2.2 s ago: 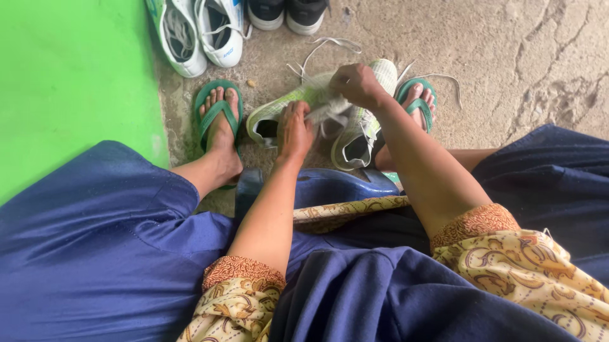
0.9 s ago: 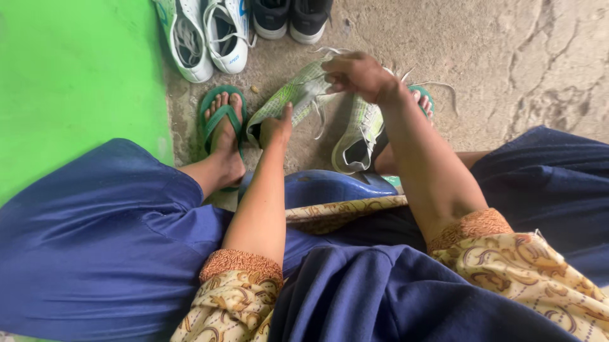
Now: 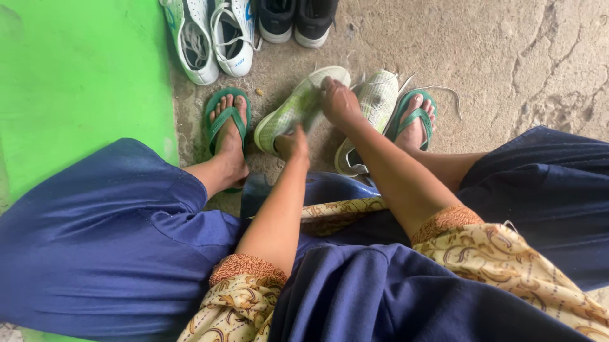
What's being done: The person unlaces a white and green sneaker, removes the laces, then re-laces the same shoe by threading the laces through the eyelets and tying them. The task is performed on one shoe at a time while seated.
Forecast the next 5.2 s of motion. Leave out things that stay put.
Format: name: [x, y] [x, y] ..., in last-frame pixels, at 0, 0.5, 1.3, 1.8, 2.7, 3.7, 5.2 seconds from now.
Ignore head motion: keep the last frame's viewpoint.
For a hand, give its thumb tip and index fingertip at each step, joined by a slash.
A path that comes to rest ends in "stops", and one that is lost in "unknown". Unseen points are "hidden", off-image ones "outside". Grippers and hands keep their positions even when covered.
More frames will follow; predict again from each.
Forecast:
white and green mesh sneaker: [301, 106] [299, 101] [292, 81] [293, 78] [286, 71] [283, 74] [268, 46]
white shoelace: [322, 93] [323, 98] [338, 77] [342, 81] [343, 78] [329, 83] [313, 49]
left hand: [298, 119]/[292, 129] [271, 108]/[277, 116] [312, 84]/[313, 74] [288, 85]/[283, 80] [279, 77]/[273, 68] [256, 76]/[261, 73] [231, 70]/[242, 59]
right hand: [322, 92]/[326, 87] [328, 94]/[327, 98] [346, 59]/[346, 61] [355, 50]/[353, 60] [366, 61]/[365, 63] [335, 64]/[332, 60] [340, 27]/[335, 39]

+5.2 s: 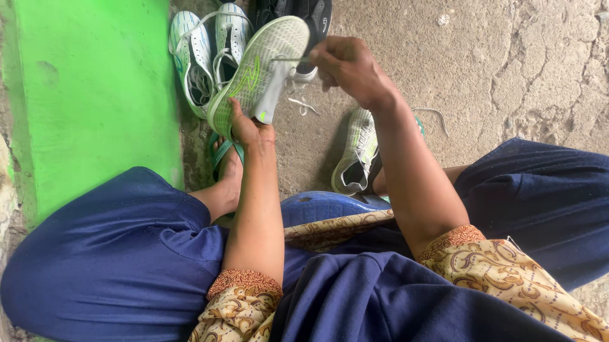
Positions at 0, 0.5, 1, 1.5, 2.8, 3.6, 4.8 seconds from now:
white and green mesh sneaker: [261, 76] [264, 73] [267, 56] [281, 64] [265, 83] [275, 74] [272, 69]
white shoelace: [293, 76] [284, 97] [281, 65] [311, 79] [299, 83] [291, 76] [295, 74]
left hand: [228, 98]/[238, 89] [229, 104]/[244, 98] [233, 88]/[245, 74] [262, 88]/[269, 76] [251, 96]/[254, 89] [256, 96]/[261, 85] [250, 89]/[257, 85]
right hand: [315, 55]/[313, 66] [292, 88]/[294, 92] [302, 61]/[302, 59] [314, 57]/[318, 63] [299, 58]/[295, 62] [309, 63]/[311, 65] [304, 64]/[302, 63]

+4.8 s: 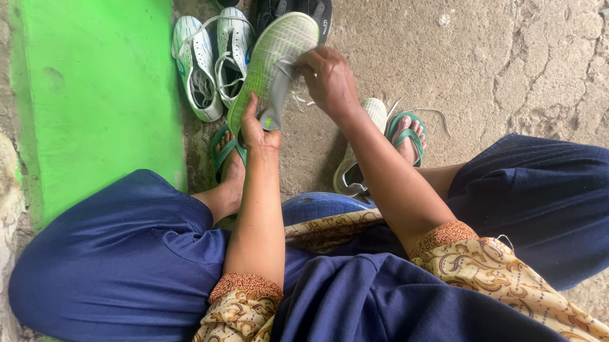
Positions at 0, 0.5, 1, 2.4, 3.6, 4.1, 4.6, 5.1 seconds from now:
white and green mesh sneaker: [271, 72] [262, 113] [271, 94] [305, 114] [303, 123] [300, 123] [302, 136] [303, 135]
white shoelace: [293, 76] [303, 90] [297, 90] [319, 114] [318, 117] [316, 112] [318, 126] [315, 122]
left hand: [250, 92]/[257, 88] [246, 120]/[251, 116] [253, 106]/[255, 106] [314, 116]/[312, 110] [310, 124]/[309, 119] [303, 126]/[307, 113] [312, 137]/[311, 130] [301, 128]/[303, 123]
right hand: [302, 66]/[300, 65] outside [303, 85]/[299, 83] [317, 121]/[317, 126] [317, 122]/[319, 124] [313, 115]/[316, 114] [329, 71]/[328, 75] [318, 114]/[317, 113]

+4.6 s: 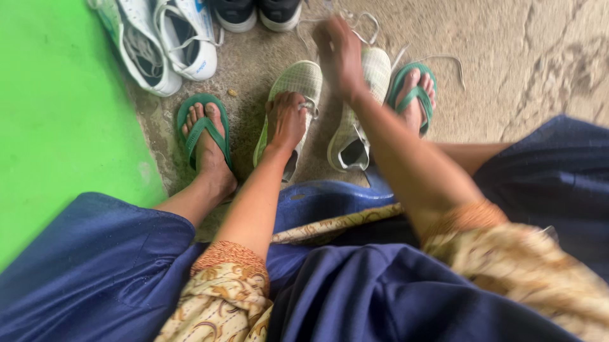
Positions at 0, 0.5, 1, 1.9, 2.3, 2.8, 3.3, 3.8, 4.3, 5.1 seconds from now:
white and green mesh sneaker: [290, 109] [291, 111] [285, 103] [291, 110] [292, 117] [287, 104] [274, 91] [272, 81] [252, 74] [273, 69]
white shoelace: [308, 103] [303, 94] [295, 95] [335, 52] [307, 106] [301, 98] [301, 93] [304, 91] [291, 92] [298, 65]
left hand: [302, 110]/[300, 101] [288, 102]/[290, 96] [291, 106]/[284, 104] [287, 127]/[301, 132] [282, 127]/[284, 132] [270, 118]/[277, 123] [265, 105]/[280, 114] [276, 97]/[285, 113] [259, 86]/[276, 103] [284, 88]/[289, 105]
right hand: [317, 29]/[317, 34] [307, 84]/[305, 82] [305, 100]/[306, 96] [295, 102]/[299, 97] [299, 117]/[303, 118] [292, 125]/[289, 127] [317, 95]/[318, 94] [256, 175]/[228, 161] [282, 78]/[302, 85] [278, 94]/[282, 100]

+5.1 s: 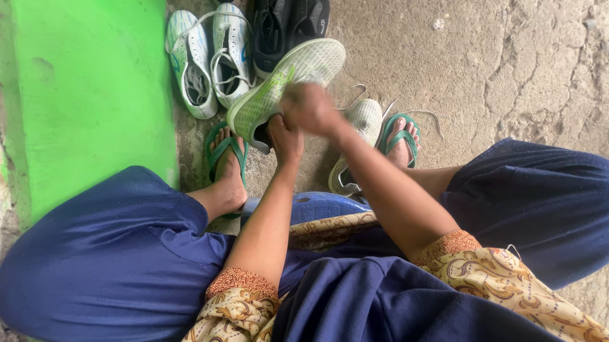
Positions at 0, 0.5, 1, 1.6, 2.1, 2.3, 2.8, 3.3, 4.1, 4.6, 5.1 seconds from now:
white and green mesh sneaker: [282, 90] [273, 102] [283, 99] [276, 93] [281, 85] [286, 86] [284, 88] [283, 91] [272, 93] [283, 84] [296, 102]
white shoelace: [303, 82] [257, 188] [292, 118] [263, 120] [292, 111] [295, 110] [296, 113] [301, 110] [306, 110] [292, 97] [309, 126]
left hand: [289, 105]/[291, 122] [278, 116]/[278, 125] [290, 115]/[289, 123] [273, 105]/[275, 117] [286, 99]/[283, 93] [289, 95]/[291, 87] [295, 99]/[293, 91] [292, 101]/[289, 92] [297, 106]/[298, 100] [288, 96]/[286, 88] [318, 133]/[310, 131]
right hand: [285, 101]/[287, 108] [267, 133]/[263, 133] [286, 110]/[290, 115] [245, 176]/[256, 167] [317, 67]/[314, 66] [317, 64]/[314, 69] [316, 67]/[313, 67] [314, 70]/[316, 70] [303, 80]/[305, 82] [308, 75]/[305, 77] [316, 88]/[315, 89]

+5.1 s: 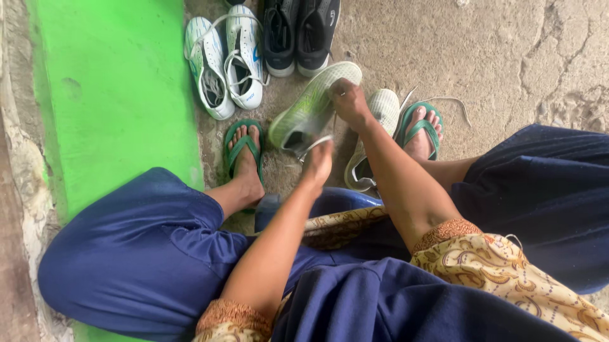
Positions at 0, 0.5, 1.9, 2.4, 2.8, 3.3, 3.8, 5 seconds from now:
white and green mesh sneaker: [312, 106] [295, 112] [301, 123] [294, 120] [301, 120] [323, 119] [320, 130] [296, 114]
white shoelace: [325, 128] [309, 138] [295, 112] [297, 108] [303, 111] [320, 111] [313, 114] [313, 99]
left hand: [333, 135]/[326, 134] [301, 113]/[283, 80] [287, 116]/[292, 107] [285, 116]/[281, 106] [293, 117]/[287, 102] [315, 143]/[307, 124] [300, 127]/[309, 107] [293, 113]/[279, 109]
right hand: [330, 91]/[330, 91] [309, 103]/[308, 105] [298, 117]/[301, 114] [305, 138]/[308, 140] [311, 121]/[314, 113] [313, 110]/[313, 107] [322, 112]/[319, 108] [333, 133]/[338, 110]

